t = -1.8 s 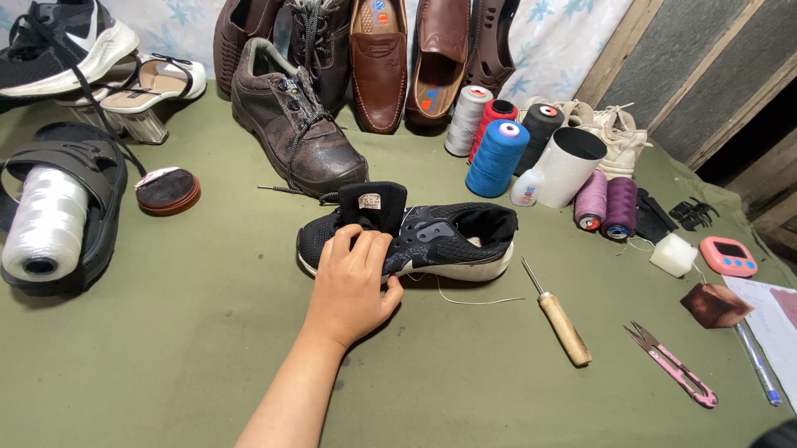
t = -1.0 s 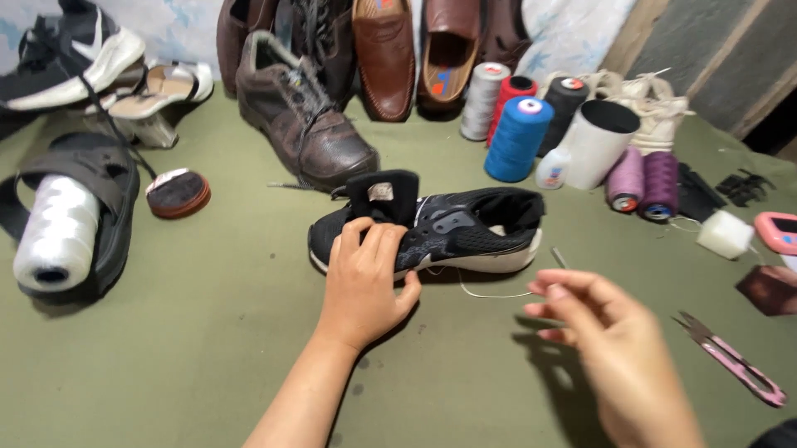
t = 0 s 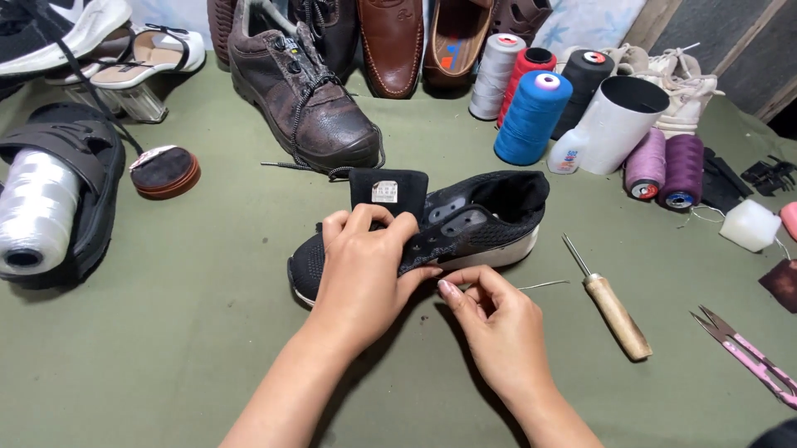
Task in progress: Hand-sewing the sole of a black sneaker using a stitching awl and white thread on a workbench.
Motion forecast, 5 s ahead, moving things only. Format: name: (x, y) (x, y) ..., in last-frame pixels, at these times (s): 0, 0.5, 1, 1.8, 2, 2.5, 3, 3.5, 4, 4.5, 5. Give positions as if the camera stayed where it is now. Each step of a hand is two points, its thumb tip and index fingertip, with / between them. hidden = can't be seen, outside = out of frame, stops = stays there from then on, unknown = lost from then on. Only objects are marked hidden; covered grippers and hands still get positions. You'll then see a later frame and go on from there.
black sneaker with white sole: (423, 234) (437, 231) (444, 234) (450, 245) (439, 249) (433, 255) (459, 223) (450, 221) (444, 242) (439, 242) (439, 247)
length of white thread: (492, 290) (488, 289) (482, 283) (480, 283) (479, 286) (475, 287) (449, 292) (440, 298) (433, 319) (444, 315) (452, 325)
left hand: (436, 272)/(409, 243) (420, 237)/(405, 232) (428, 222)/(421, 223) (439, 258)/(422, 241) (442, 284)/(418, 261) (416, 296)/(416, 273) (447, 241)/(448, 213) (432, 239)/(438, 208) (425, 267)/(442, 235) (421, 264)/(439, 229) (420, 267)/(431, 239)
right hand: (445, 286)/(447, 295) (438, 293)/(449, 281) (438, 293)/(452, 291) (436, 296)/(456, 292) (436, 305)/(448, 311) (437, 302)/(448, 313) (450, 314)/(453, 338) (436, 344)/(439, 366) (431, 346)/(440, 377) (460, 338)/(468, 374) (480, 343)/(492, 384)

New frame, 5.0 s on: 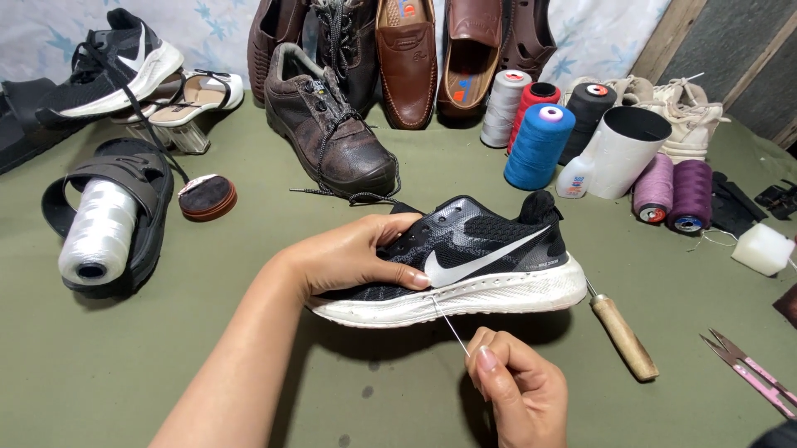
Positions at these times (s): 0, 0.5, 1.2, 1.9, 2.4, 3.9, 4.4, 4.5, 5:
wooden-handled stitching awl: (618, 327) (618, 327) (618, 327) (628, 373) (539, 370) (517, 381) (526, 376) stops
length of white thread: (457, 339) (461, 338) (425, 390) stops
right hand: (482, 354)/(494, 394) (469, 363)/(480, 399) (537, 351)/(523, 361) (611, 369)/(603, 331) (533, 371)/(527, 346) (513, 378)/(491, 352) (523, 366)/(510, 344) stops

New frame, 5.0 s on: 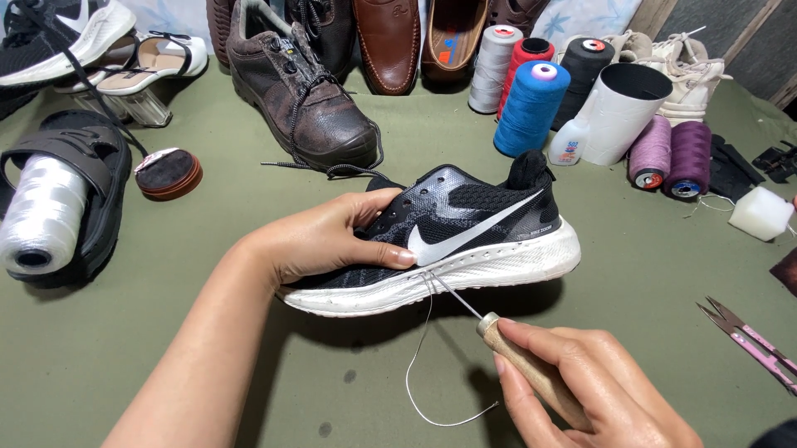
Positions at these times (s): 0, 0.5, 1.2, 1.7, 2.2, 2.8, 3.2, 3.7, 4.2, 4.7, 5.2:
black sneaker with white sole: (432, 243) (433, 243) (436, 251) (434, 246) (431, 235) (430, 234) (433, 236) (433, 247) (433, 263) (435, 297) (421, 296)
wooden-handled stitching awl: (517, 353) (515, 351) (484, 347) (471, 329) (478, 319) (482, 317) (480, 326) (501, 333) (504, 344) (510, 377) (496, 369)
length of white thread: (407, 377) (407, 378) (407, 378) (407, 378) (411, 372) (409, 369) (410, 370) (409, 371) (422, 406) (430, 412) (422, 406)
left hand: (414, 259)/(435, 227) (414, 259)/(435, 228) (417, 267)/(432, 243) (416, 264)/(434, 236) (413, 254)/(432, 218) (411, 257)/(430, 220) (415, 260)/(431, 225) (437, 289)/(423, 250) (430, 298)/(432, 315) (397, 340)/(413, 343) (430, 370)/(399, 312)
right hand: (510, 342)/(497, 318) (508, 340)/(496, 319) (503, 338)/(484, 321) (478, 325)/(494, 347) (472, 316)/(501, 334) (470, 318)/(501, 333) (467, 325)/(499, 339) (482, 337)/(512, 287) (486, 354)/(515, 242) (491, 372)/(508, 334) (478, 365)/(498, 333)

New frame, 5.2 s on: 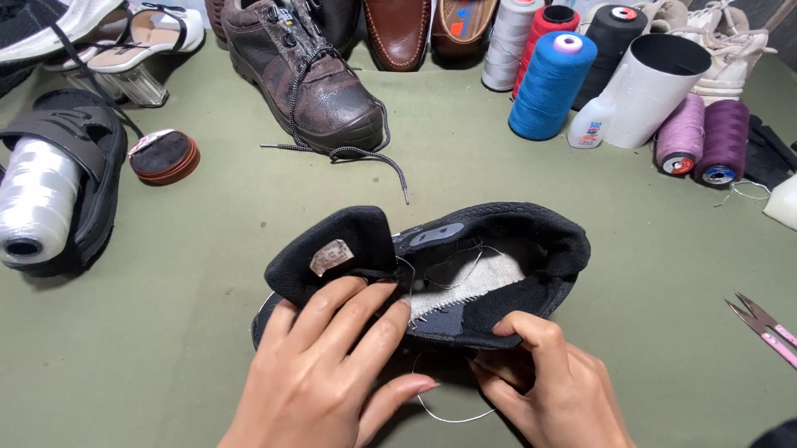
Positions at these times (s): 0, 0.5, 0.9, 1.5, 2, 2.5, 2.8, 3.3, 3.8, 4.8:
black sneaker with white sole: (426, 289) (422, 290) (424, 288) (425, 300) (417, 308) (419, 316) (423, 316) (423, 315) (422, 312) (423, 301)
left hand: (435, 370)/(402, 307) (304, 263)/(290, 199) (251, 279)/(274, 274) (340, 336)/(350, 348) (335, 349)/(344, 359) (338, 352)/(345, 367) (338, 348)/(347, 362) (335, 329)/(360, 342) (355, 326)/(367, 341) (348, 329)/(360, 354)
right hand: (486, 359)/(508, 328) (484, 363)/(504, 329) (483, 360)/(505, 334) (510, 361)/(494, 364) (486, 393)/(480, 390) (495, 394)/(481, 395) (498, 393)/(478, 397) (491, 401)/(481, 389) (480, 405)/(478, 374) (473, 360)/(466, 338)

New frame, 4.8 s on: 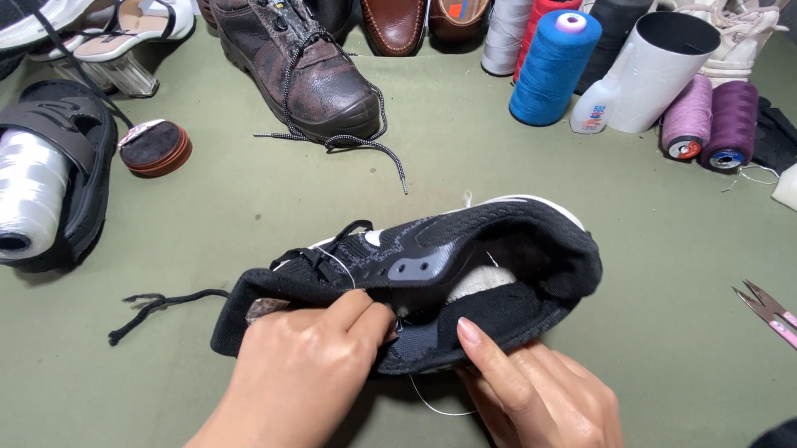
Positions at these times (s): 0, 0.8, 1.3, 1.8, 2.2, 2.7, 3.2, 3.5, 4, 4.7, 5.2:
black sneaker with white sole: (423, 289) (425, 292) (416, 284) (413, 253) (414, 250) (413, 258) (413, 259) (417, 265) (416, 241) (421, 229) (421, 231)
wooden-handled stitching awl: hidden (486, 389) (482, 385) (481, 348) (482, 341) (485, 343) (488, 345) (496, 364) (485, 333) (464, 323) (464, 324)
length of white thread: (426, 403) (424, 401) (420, 400) (407, 370) (407, 373) (407, 374) (416, 390) (420, 393) (407, 368) (410, 361) (409, 359)
left hand: (347, 318)/(359, 343) (376, 313)/(382, 329) (382, 314)/(370, 324) (361, 286)/(382, 273) (389, 273)/(409, 276) (373, 289)/(387, 302) (420, 332)/(398, 319) (404, 315)/(402, 306) (409, 285)/(392, 290) (425, 274)/(393, 276) (425, 267)/(405, 266)
right hand: (474, 348)/(467, 326) (457, 354)/(485, 304) (452, 350)/(487, 300) (459, 337)/(489, 260) (460, 339)/(488, 226) (462, 342)/(493, 269) (465, 340)/(501, 270) (474, 341)/(508, 315) (457, 325)/(526, 261) (460, 332)/(453, 276) (461, 334)/(450, 285)

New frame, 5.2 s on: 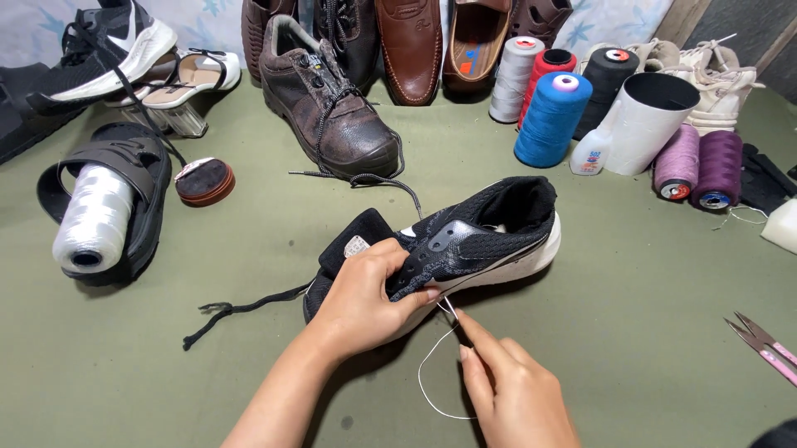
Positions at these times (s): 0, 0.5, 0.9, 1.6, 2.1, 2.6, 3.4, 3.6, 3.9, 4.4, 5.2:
black sneaker with white sole: (433, 259) (434, 259) (434, 261) (440, 263) (466, 263) (463, 254) (468, 260) (470, 262) (477, 272) (479, 280) (478, 280)
wooden-handled stitching awl: (471, 343) (484, 350) (542, 363) (551, 349) (551, 343) (551, 343) (573, 337) (588, 330) (613, 333) (598, 338) (584, 335)
length of white thread: (420, 377) (428, 378) (429, 378) (426, 377) (427, 379) (434, 375) (443, 371) (448, 370) stops
left hand: (436, 292)/(418, 290) (435, 297)/(424, 292) (435, 297)/(418, 298) (427, 299)/(402, 300) (436, 282)/(439, 288) (449, 269)/(441, 277) (463, 275)/(460, 280) (465, 275)/(462, 283) (460, 289)/(456, 295) (463, 298)/(461, 303) (464, 298)/(463, 303)
right hand: (469, 357)/(459, 311) (480, 367)/(475, 323) (529, 381)/(514, 341) (497, 327)/(495, 313) (470, 301)/(470, 301) (467, 281)/(469, 285) (559, 345)/(572, 308) (586, 344)/(577, 325) (624, 354)/(595, 313) (610, 355)/(582, 316) (595, 356)/(569, 317)

